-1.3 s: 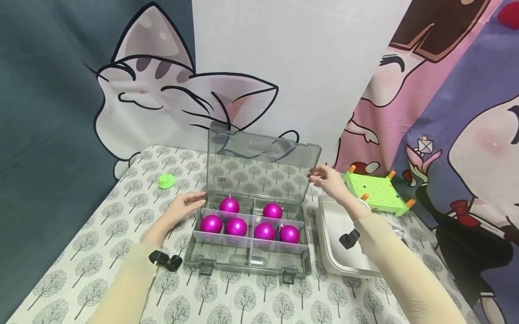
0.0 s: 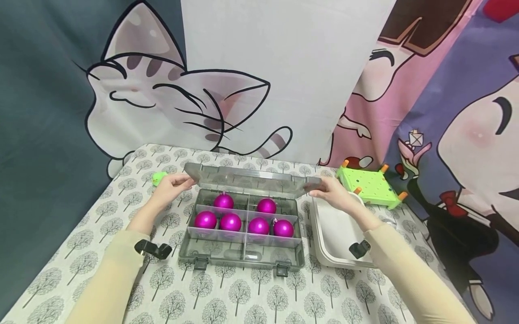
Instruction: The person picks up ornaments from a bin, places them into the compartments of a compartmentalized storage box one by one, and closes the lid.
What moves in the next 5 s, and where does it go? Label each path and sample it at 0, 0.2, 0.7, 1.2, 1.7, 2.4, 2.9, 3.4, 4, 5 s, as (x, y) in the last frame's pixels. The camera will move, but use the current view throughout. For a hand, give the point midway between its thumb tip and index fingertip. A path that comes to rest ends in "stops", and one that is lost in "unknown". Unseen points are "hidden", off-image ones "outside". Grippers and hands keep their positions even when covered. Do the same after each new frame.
translucent gray storage box lid: (251, 180) (250, 187) (248, 200) (246, 213) (244, 219) stops
left hand: (191, 180) (190, 185) (191, 189) (191, 196) (191, 203) (189, 204) (193, 200) (195, 235) (195, 241) (194, 243)
right hand: (308, 190) (308, 195) (305, 203) (304, 213) (302, 218) (298, 220) (265, 209) (214, 235) (203, 251) (201, 256)

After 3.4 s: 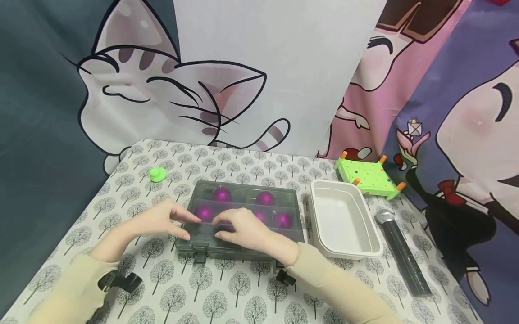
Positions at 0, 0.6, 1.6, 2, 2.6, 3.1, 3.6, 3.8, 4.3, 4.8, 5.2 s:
left hand: (193, 230) (193, 236) (192, 238) (192, 238) (192, 238) (194, 238) (210, 223) (225, 226) (259, 236) (267, 244) (266, 244)
right hand: (212, 230) (201, 246) (199, 251) (199, 249) (199, 247) (199, 248) (215, 243) (237, 236) (274, 238) (276, 254) (277, 257)

